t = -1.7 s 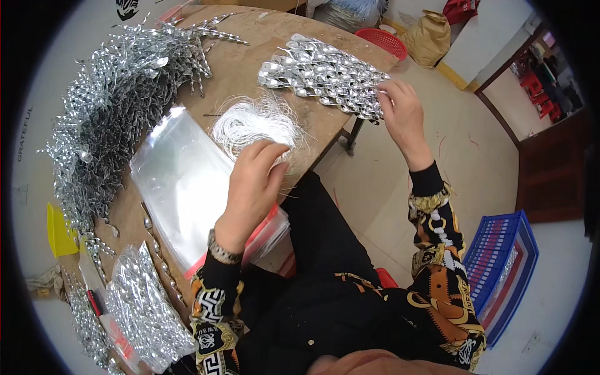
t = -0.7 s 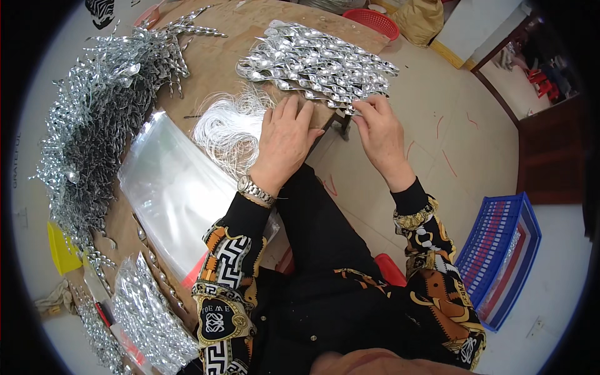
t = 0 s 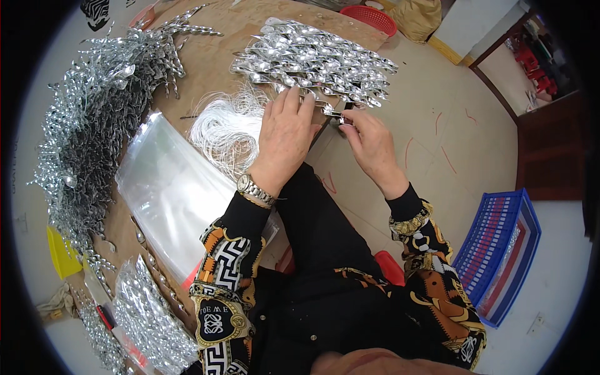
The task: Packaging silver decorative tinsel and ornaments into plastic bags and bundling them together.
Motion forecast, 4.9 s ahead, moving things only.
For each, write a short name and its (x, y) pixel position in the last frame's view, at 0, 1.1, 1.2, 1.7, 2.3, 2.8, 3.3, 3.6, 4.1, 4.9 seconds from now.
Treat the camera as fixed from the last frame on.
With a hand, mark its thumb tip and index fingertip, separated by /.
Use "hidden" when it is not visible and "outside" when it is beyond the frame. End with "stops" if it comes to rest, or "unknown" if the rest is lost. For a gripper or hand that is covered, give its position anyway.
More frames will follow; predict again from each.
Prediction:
silver spiral ornament: (289, 92) (289, 101) (289, 101) (289, 105) hidden hidden hidden hidden hidden hidden
silver spiral ornament: hidden (303, 86) (301, 87) (291, 96) (287, 97) stops
silver spiral ornament: hidden hidden hidden (315, 84) (311, 85) (309, 84) (307, 85) (306, 85) stops
left hand: (315, 125)/(311, 97) (322, 127)/(328, 109) (323, 127)/(328, 106) (320, 127)/(331, 102) (319, 126)/(330, 105) stops
right hand: (345, 126)/(347, 114) (357, 122)/(360, 109) (355, 122)/(357, 111) (355, 130)/(353, 122) (367, 119)/(370, 113) (369, 115)/(373, 112) (368, 114)/(375, 102) (370, 111)/(380, 96) (369, 112)/(376, 92) (364, 113)/(367, 110)

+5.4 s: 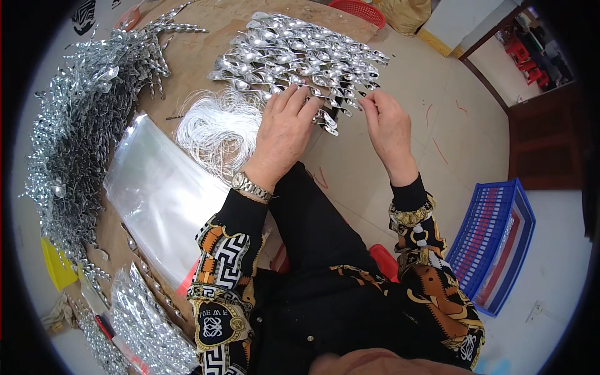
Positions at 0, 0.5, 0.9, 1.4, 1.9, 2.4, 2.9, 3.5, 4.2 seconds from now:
left hand: (308, 119)/(319, 101) (309, 121)/(321, 98) (313, 127)/(323, 101) (309, 129)/(322, 101) (310, 126)/(321, 99) (310, 128)/(328, 99) (308, 136)/(325, 104) (307, 131)/(323, 100) (310, 130)/(330, 94)
right hand: (363, 100)/(370, 103) (360, 102)/(359, 104) (348, 113)/(346, 113) (352, 111)/(359, 97) (343, 116)/(351, 109) (339, 121)/(339, 112) (361, 101)/(368, 88) (350, 107)/(352, 100) (367, 102)/(370, 95)

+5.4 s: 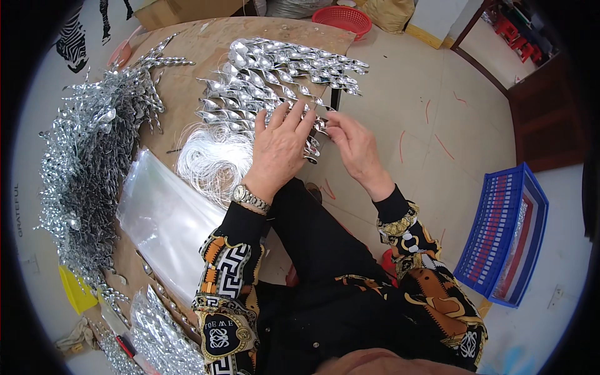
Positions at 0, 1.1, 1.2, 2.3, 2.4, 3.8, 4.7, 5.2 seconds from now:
left hand: (299, 139)/(311, 112) (300, 142)/(314, 110) (301, 145)/(314, 110) (334, 137)/(326, 107) (333, 137)/(325, 107) (336, 139)/(326, 92) stops
right hand: (331, 128)/(328, 115) (337, 125)/(335, 115) (336, 125)/(334, 115) (357, 97)/(357, 90) (355, 98)/(355, 91) (340, 105)/(340, 96) (342, 91)/(344, 82) (340, 98)/(340, 91)

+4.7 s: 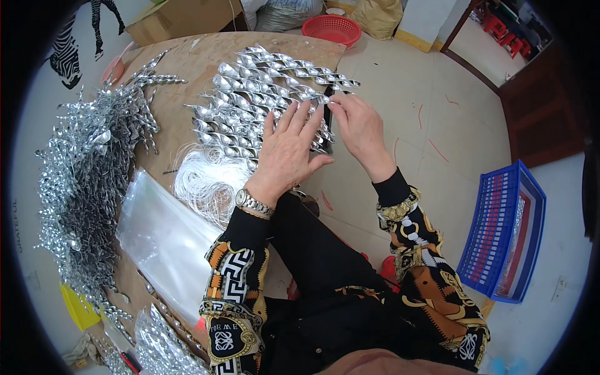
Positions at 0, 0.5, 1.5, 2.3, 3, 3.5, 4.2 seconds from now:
pile of silver spiral ornaments: (267, 101) (267, 101) (267, 101) (267, 101) (267, 101) (267, 101) (253, 123)
bunch of three silver spiral ornaments: (300, 67) (300, 67) (296, 41) (244, 49) (139, 227) (143, 257) (164, 259)
left hand: (330, 158)/(319, 108) (329, 160)/(318, 109) (330, 155)/(319, 110) (319, 148)/(308, 111) (175, 248)/(155, 235) (164, 265)/(149, 251) (279, 221)/(256, 188)
right hand: (334, 107)/(335, 98) (333, 115)/(331, 107) (343, 65)/(340, 52) (305, 77)/(298, 62) (186, 228)/(182, 222) (167, 256)/(168, 250) (287, 157)/(283, 135)

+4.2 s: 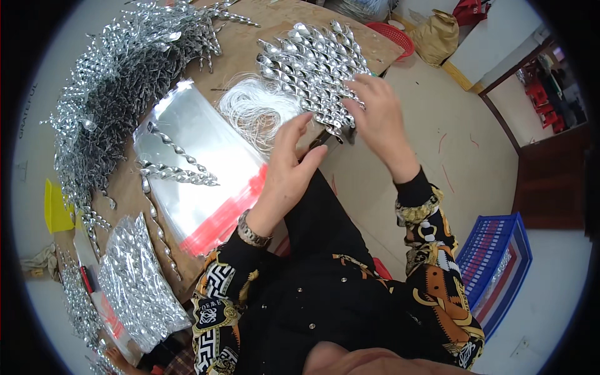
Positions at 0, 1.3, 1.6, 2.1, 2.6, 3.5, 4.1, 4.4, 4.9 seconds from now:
pile of silver spiral ornaments: (317, 73) (320, 64) (324, 58) (324, 57) (330, 55) stops
left hand: (320, 149)/(310, 116) (341, 102)/(340, 95) (321, 110)/(320, 102) (312, 122)/(304, 105) (305, 125)/(295, 117) (304, 105)/(289, 92) (290, 105)/(279, 95) (299, 117)/(296, 108) (311, 100)/(310, 98)
right hand: (341, 104)/(344, 87) (367, 80)/(368, 64) (331, 99)/(329, 81) (323, 91)/(322, 81) (325, 83)/(326, 74) (324, 84)/(325, 74) (323, 86)/(324, 74) (322, 87)/(323, 75) (361, 96)/(364, 85)

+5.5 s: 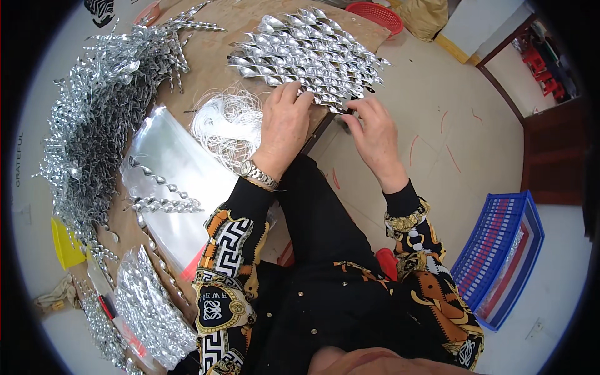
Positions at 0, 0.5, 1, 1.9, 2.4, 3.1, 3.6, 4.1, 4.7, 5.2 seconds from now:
left hand: (304, 108)/(310, 94) (304, 108)/(306, 102) (309, 110)/(314, 96) (314, 112)/(314, 100) (308, 110)/(312, 101) (312, 113)/(316, 104) (311, 113)/(323, 93) stops
right hand: (348, 115)/(351, 107) (341, 112)/(344, 113) (345, 119)/(347, 119) (335, 101)/(338, 95) (344, 107)/(345, 108) (350, 118)/(352, 119) (353, 113)/(350, 113) (347, 96)/(349, 93) (345, 96)/(353, 90) (339, 94)/(347, 91)

